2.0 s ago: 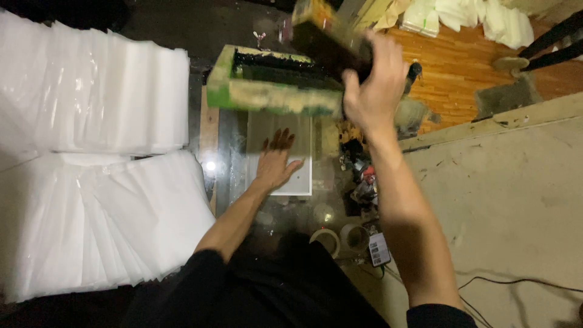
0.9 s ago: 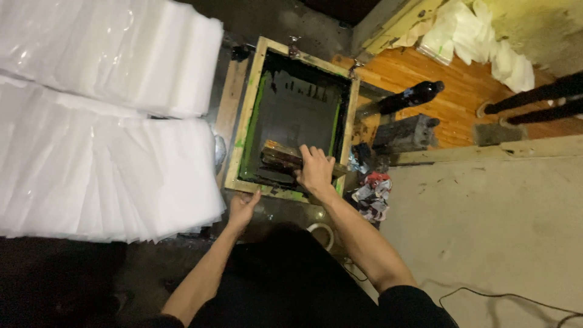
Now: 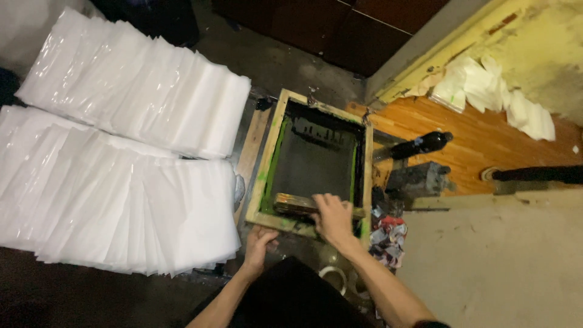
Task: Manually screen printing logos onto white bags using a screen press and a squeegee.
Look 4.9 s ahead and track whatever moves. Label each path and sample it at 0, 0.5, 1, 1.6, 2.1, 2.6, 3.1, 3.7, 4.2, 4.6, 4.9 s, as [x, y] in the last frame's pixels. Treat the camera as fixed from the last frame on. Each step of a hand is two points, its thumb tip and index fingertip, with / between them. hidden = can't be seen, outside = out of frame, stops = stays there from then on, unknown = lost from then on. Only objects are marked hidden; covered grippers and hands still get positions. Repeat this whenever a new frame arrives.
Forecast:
wooden screen printing frame: [314, 169] [367, 129] [366, 98] [377, 110] [358, 122] [353, 128] [307, 174] [309, 168] [308, 171] [308, 171] [314, 169]
wooden squeegee: [317, 208] [407, 104] [414, 58] [412, 71] [404, 87] [400, 103] [327, 134] [311, 210] [305, 215] [317, 130] [322, 206]
white plastic bag: hidden [311, 181] [123, 139] [75, 137] [75, 137] [75, 137] [75, 137] [75, 137] hidden hidden hidden
white plastic bag: hidden hidden hidden [255, 212] [307, 178] [308, 182] hidden hidden hidden hidden hidden
left hand: [275, 233]/[274, 227] [279, 188]/[274, 192] [91, 173]/[85, 179] [268, 228]/[270, 207] [328, 194]/[326, 173] [329, 193]/[319, 185] [268, 226]/[263, 228] [271, 226]/[266, 225] [269, 235]/[263, 234] [266, 228]/[267, 225] [275, 236]/[270, 231]
right hand: [315, 216]/[315, 199] [407, 130]/[422, 98] [424, 97]/[423, 88] [418, 94]/[439, 69] [406, 109]/[424, 82] [400, 128]/[415, 101] [322, 142]/[328, 125] [309, 225]/[311, 202] [308, 229]/[307, 207] [319, 143]/[321, 122] [327, 216]/[325, 199]

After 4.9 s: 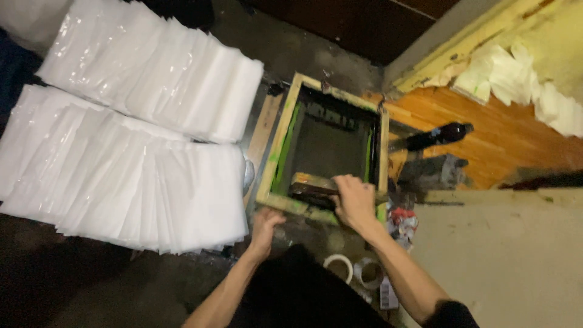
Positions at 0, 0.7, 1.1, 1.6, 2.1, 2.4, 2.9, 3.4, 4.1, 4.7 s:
wooden screen printing frame: [326, 153] [390, 92] [382, 83] [390, 98] [370, 103] [368, 106] [318, 151] [316, 152] [316, 152] [357, 120]
wooden squeegee: [332, 190] [446, 52] [439, 44] [448, 62] [435, 65] [431, 71] [334, 136] [313, 195] [332, 113] [408, 116]
white plastic bag: hidden [279, 151] [111, 73] [111, 79] [111, 79] [111, 79] hidden hidden hidden hidden
white plastic bag: hidden hidden hidden [243, 190] [319, 159] [320, 160] hidden hidden hidden [317, 169]
left hand: [284, 218]/[280, 213] [243, 162]/[241, 167] [92, 122]/[58, 118] [249, 205]/[255, 186] [332, 175]/[331, 157] [335, 175]/[331, 154] [281, 210]/[278, 213] [280, 211]/[273, 204] [277, 219]/[279, 224] [292, 160]/[292, 154]
right hand: [337, 200]/[336, 183] [448, 77]/[465, 47] [445, 91]/[445, 90] [444, 83]/[478, 46] [434, 98]/[463, 59] [432, 103]/[457, 64] [336, 145]/[337, 132] [311, 207]/[316, 186] [337, 120]/[334, 106] [412, 144]/[424, 121]

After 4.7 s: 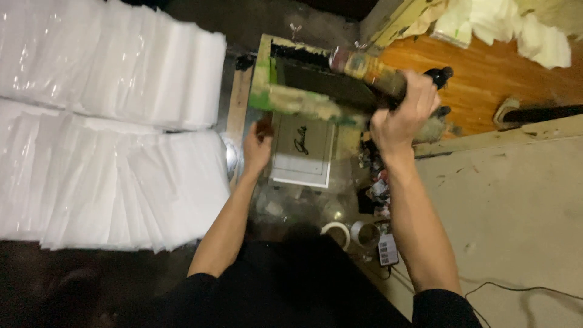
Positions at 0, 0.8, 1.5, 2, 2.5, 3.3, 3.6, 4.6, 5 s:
wooden screen printing frame: [332, 89] [351, 50] [356, 58] [348, 65] [307, 118] [296, 125] [298, 125] [357, 70] [366, 46]
wooden squeegee: [383, 77] [409, 6] [404, 8] [400, 17] [326, 152] [302, 172] [304, 126] [399, 29] outside
white plastic bag: [302, 146] [100, 60] [84, 56] stops
white plastic bag: hidden hidden [270, 163] [304, 135] hidden hidden hidden [305, 139] [152, 116]
left hand: [275, 140]/[275, 134] [56, 94]/[46, 103] [292, 179]/[293, 159] [326, 152]/[323, 133] [279, 185]/[278, 186] [272, 197]/[269, 196] [272, 198]/[271, 199] [270, 150]/[266, 156] [114, 149]/[118, 158]
right hand: [391, 106]/[399, 81] [418, 31]/[432, 3] [412, 39]/[429, 6] [405, 49]/[422, 15] [329, 160]/[329, 141] [302, 188]/[302, 166] [307, 136]/[303, 120] [403, 58]/[415, 29] [416, 23]/outside

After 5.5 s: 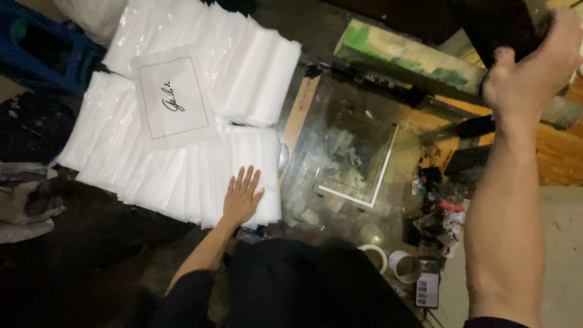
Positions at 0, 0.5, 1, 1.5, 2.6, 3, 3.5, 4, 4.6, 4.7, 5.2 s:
wooden screen printing frame: [446, 73] [440, 77] [438, 72] [363, 131] [351, 138] [351, 138] [405, 106] [439, 70] [441, 70] [444, 69] [419, 85]
wooden squeegee: [506, 27] [498, 34] [490, 33] [368, 169] [349, 167] [363, 122] [450, 89] [504, 3] [498, 12] [491, 15] [470, 34]
white plastic bag: [252, 178] [350, 162] [355, 149] hidden hidden hidden [352, 156] [253, 106] [156, 76] stops
white plastic bag: hidden hidden hidden hidden hidden hidden hidden hidden [240, 178] [244, 175] [351, 150]
left hand: [262, 192]/[259, 171] [363, 182]/[361, 159] [365, 169]/[366, 148] [316, 195]/[311, 190] [304, 202]/[302, 195] [304, 209]/[302, 196] [320, 142]/[312, 126] [219, 125]/[218, 132] [255, 188]/[250, 168] [257, 186]/[259, 169] [368, 165]/[362, 151]
right hand: [507, 52]/[539, 30] [493, 60]/[527, 30] [492, 61]/[529, 14] [370, 178]/[370, 161] [350, 178]/[348, 162] [362, 139]/[362, 114] [457, 116]/[470, 92] [504, 48]/[533, 18] [501, 42]/[532, 21] [495, 48]/[531, 27] [472, 75]/[503, 33]

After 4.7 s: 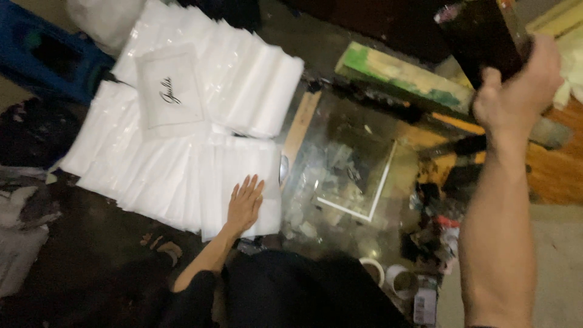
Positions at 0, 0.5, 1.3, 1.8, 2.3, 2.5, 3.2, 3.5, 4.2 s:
wooden screen printing frame: [442, 91] [419, 105] [368, 149] [353, 158] [351, 154] [351, 154] [351, 154] [382, 134] [429, 100]
wooden squeegee: [485, 44] [465, 61] [370, 188] [372, 124] [346, 191] [348, 199] [353, 174] [417, 150] [491, 51]
white plastic bag: [248, 187] [353, 164] hidden hidden hidden hidden hidden [351, 188] [350, 167]
left hand: [260, 198]/[263, 181] [370, 180]/[363, 166] [326, 213]/[318, 200] [314, 213]/[307, 206] [308, 217]/[309, 214] [307, 220]/[305, 213] [308, 223]/[303, 221] [335, 182]/[334, 179] [310, 175]/[306, 181]
right hand: [489, 73]/[521, 56] [468, 98]/[495, 60] [375, 197]/[375, 181] [374, 131]/[371, 119] [344, 202]/[349, 181] [346, 213]/[352, 191] [352, 184]/[355, 166] [433, 178]/[441, 151] [494, 84]/[523, 53]

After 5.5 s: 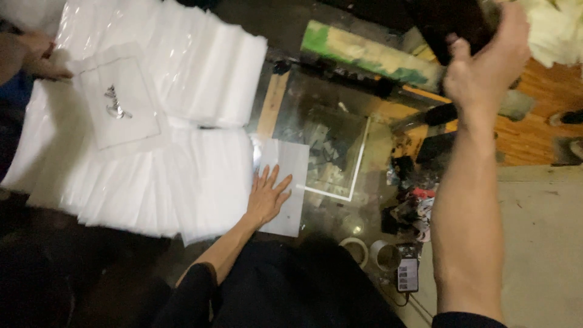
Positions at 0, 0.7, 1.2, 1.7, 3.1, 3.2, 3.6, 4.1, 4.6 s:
wooden screen printing frame: [405, 68] [400, 75] [390, 73] [391, 74] [324, 138] [323, 137] [325, 135] [333, 135] [389, 91]
wooden squeegee: [455, 23] [440, 25] [434, 16] [432, 19] [330, 178] [330, 179] [339, 119] [342, 174] [440, 54]
white plastic bag: [276, 187] [324, 181] [324, 144] [329, 147] hidden hidden hidden hidden [329, 154]
left hand: [289, 193]/[291, 176] [332, 184]/[326, 155] [334, 147]/[322, 132] [338, 150]/[333, 125] [289, 192]/[283, 197] [287, 196]/[283, 204] [287, 196]/[289, 206] [302, 192]/[303, 201] [295, 165]/[291, 168]
right hand: [454, 39]/[493, 1] [444, 45]/[473, 21] [438, 42]/[467, 12] [438, 44]/[469, 13] [328, 190]/[332, 173] [328, 192]/[332, 173] [341, 129]/[338, 113] [345, 184]/[346, 166] [446, 81]/[460, 53]

